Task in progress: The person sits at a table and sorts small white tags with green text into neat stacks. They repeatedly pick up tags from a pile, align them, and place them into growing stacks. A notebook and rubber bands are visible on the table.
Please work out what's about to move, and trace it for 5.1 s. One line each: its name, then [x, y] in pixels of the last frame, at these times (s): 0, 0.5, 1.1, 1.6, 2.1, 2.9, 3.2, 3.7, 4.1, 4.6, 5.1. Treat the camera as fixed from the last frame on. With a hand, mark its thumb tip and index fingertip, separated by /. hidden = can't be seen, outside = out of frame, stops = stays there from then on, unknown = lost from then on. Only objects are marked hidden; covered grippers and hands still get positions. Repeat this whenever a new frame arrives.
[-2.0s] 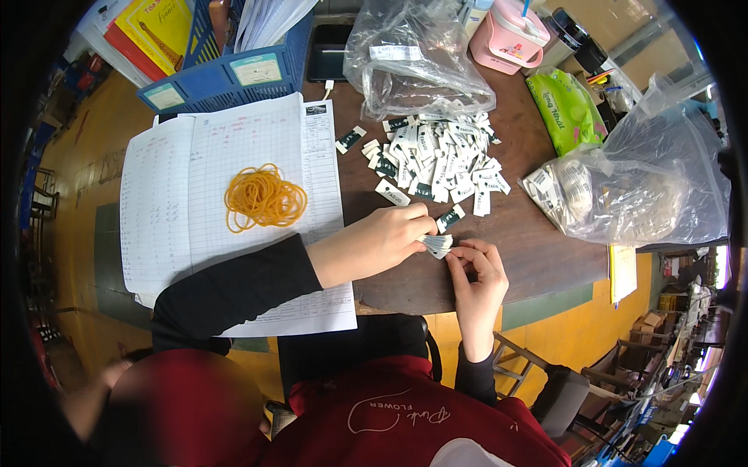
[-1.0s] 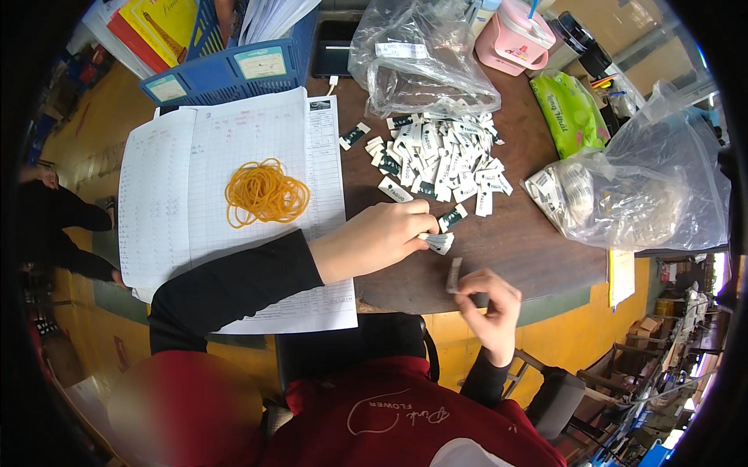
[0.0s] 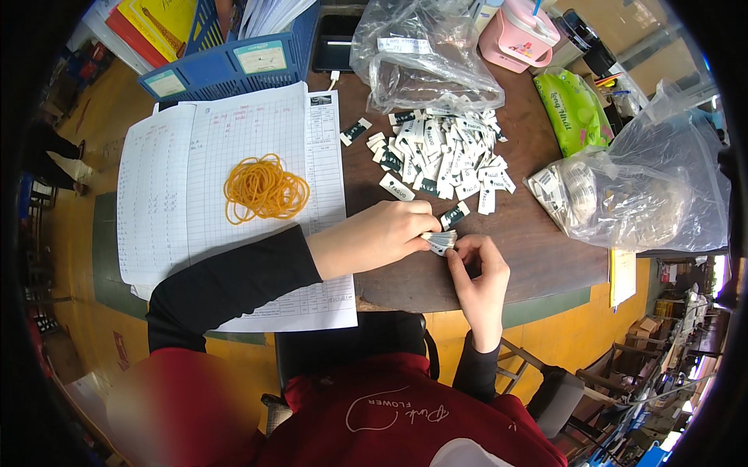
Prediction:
small white and green tag: [455, 215] [455, 215] [454, 213] [448, 258] [449, 247] hidden hidden hidden hidden hidden hidden
right hand: [451, 253]/[460, 242] [444, 255]/[448, 233] [464, 216]/[470, 195] [451, 273]/[454, 256] [443, 250]/[449, 228] [452, 252]/[455, 221] [474, 137]/[478, 133] [465, 151]/[471, 144] [468, 229]/[467, 219] [448, 225]/[458, 215] [459, 240]/[461, 228]

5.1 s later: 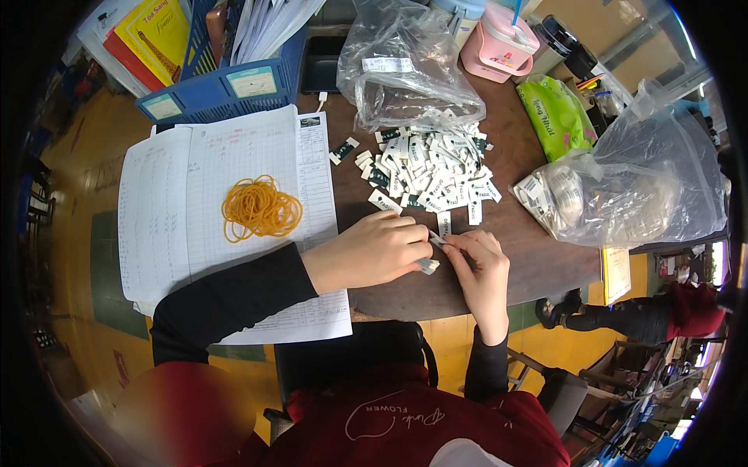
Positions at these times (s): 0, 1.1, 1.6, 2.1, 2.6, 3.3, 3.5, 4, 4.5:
stack of white and green tags: [428, 265] [429, 263] [430, 261] [431, 259] [427, 249] stops
small white and green tag: [437, 239] [440, 255] [472, 251] [438, 252] hidden hidden hidden hidden hidden
left hand: [418, 270]/[419, 256] [418, 269]/[430, 249] [414, 265]/[421, 253] [412, 264]/[426, 246] stops
right hand: [448, 250]/[449, 238] [453, 264]/[454, 254] [484, 258]/[484, 249] [452, 258]/[450, 242] [420, 271]/[450, 228] [434, 269]/[465, 227] [445, 262]/[464, 227] [444, 252]/[453, 227] [444, 252]/[451, 228]

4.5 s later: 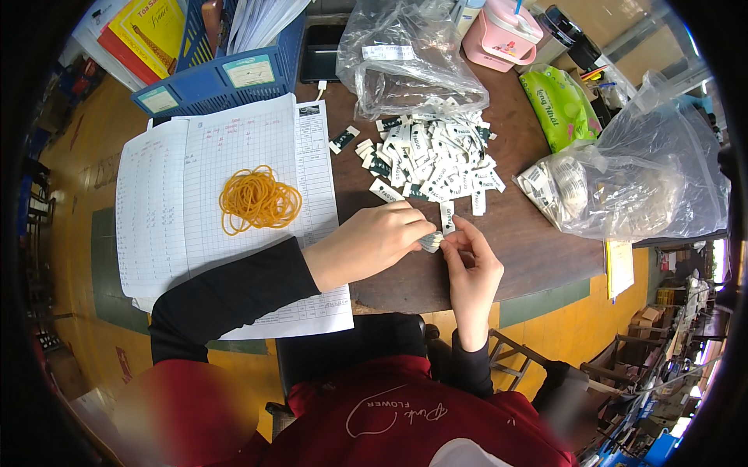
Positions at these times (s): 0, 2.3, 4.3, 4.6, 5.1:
stack of white and green tags: [430, 242] [439, 204] [387, 181] stops
left hand: [416, 249]/[429, 231] [451, 222]/[471, 206] [376, 146]/[400, 161] [373, 150]/[392, 161] [371, 158]/[391, 164]
right hand: [447, 243]/[454, 219] [420, 182]/[413, 171] [408, 199]/[404, 192] stops

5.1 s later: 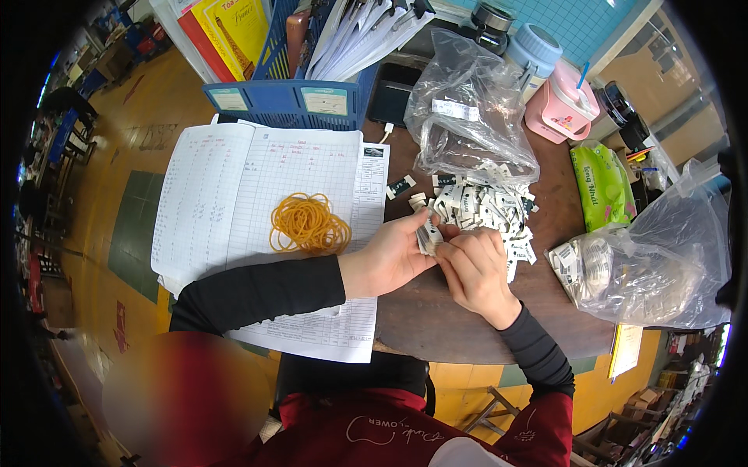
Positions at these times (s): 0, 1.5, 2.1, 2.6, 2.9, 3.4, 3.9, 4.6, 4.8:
stack of white and green tags: [429, 237] [440, 245] [429, 242] [431, 238] [431, 234] [435, 231] [425, 220] [430, 229] [430, 224]
small white and green tag: hidden hidden hidden [524, 211] [542, 197] [451, 242] [443, 223] hidden hidden
left hand: [421, 208]/[438, 218] [454, 236]/[468, 240] [439, 216]/[452, 229] [436, 212]/[448, 222] [442, 215]/[453, 222] [447, 224]/[459, 224] [431, 199]/[447, 207] [441, 213]/[455, 219] [435, 202]/[453, 212]
right hand: [443, 256]/[441, 247] [433, 271]/[451, 208] [487, 227]/[502, 190] [525, 222]/[529, 198] [546, 207]/[547, 193] [451, 248]/[453, 232] [462, 247]/[462, 241] [448, 251]/[452, 238] [451, 249]/[457, 237]

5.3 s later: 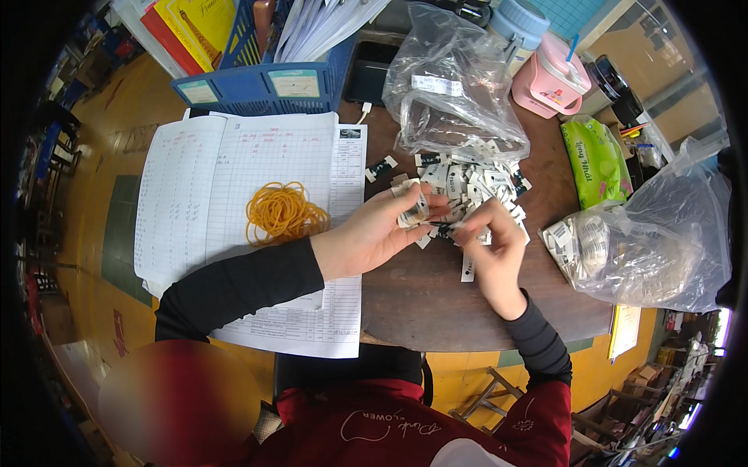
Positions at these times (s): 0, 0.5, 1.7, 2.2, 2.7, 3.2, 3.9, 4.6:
stack of white and green tags: [410, 204] [422, 214] [430, 236] [432, 238] [420, 233] [419, 220] [428, 210] [422, 214]
small white and green tag: hidden hidden hidden hidden hidden [494, 182] [446, 215] hidden
left hand: [414, 182]/[434, 192] [431, 196]/[449, 202] [439, 213]/[456, 224] [439, 219]/[455, 228] [434, 213]/[448, 226] [428, 198]/[442, 206] [437, 210]/[455, 205] [427, 192]/[448, 204]
right hand: [460, 232]/[467, 230] [442, 234]/[446, 230] [417, 264]/[436, 184] [423, 259]/[429, 191] [510, 182]/[508, 166] [503, 189]/[503, 175] [452, 218]/[461, 203] [438, 238]/[455, 198]

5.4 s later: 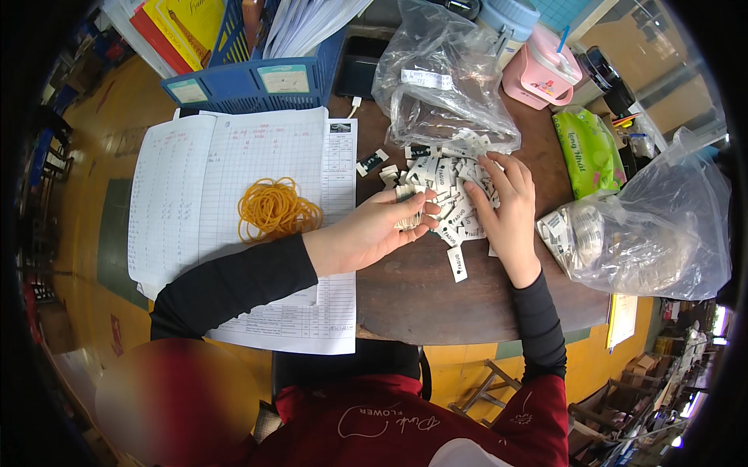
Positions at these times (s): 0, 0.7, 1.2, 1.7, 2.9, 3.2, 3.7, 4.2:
small white and green tag: hidden hidden hidden hidden [472, 186] [443, 206] hidden hidden
left hand: [421, 195]/[435, 199] [422, 191]/[434, 196] [419, 189]/[431, 193] [423, 196]/[437, 199] [419, 186]/[432, 186] [433, 203]/[458, 198] [418, 186]/[435, 191] [419, 187]/[434, 192]
right hand: [469, 188]/[484, 159] [461, 199]/[468, 197] [460, 206]/[460, 193] [455, 232]/[452, 223] [466, 197]/[464, 194] [448, 212]/[447, 178] [473, 194]/[474, 170] [493, 197]/[491, 183]

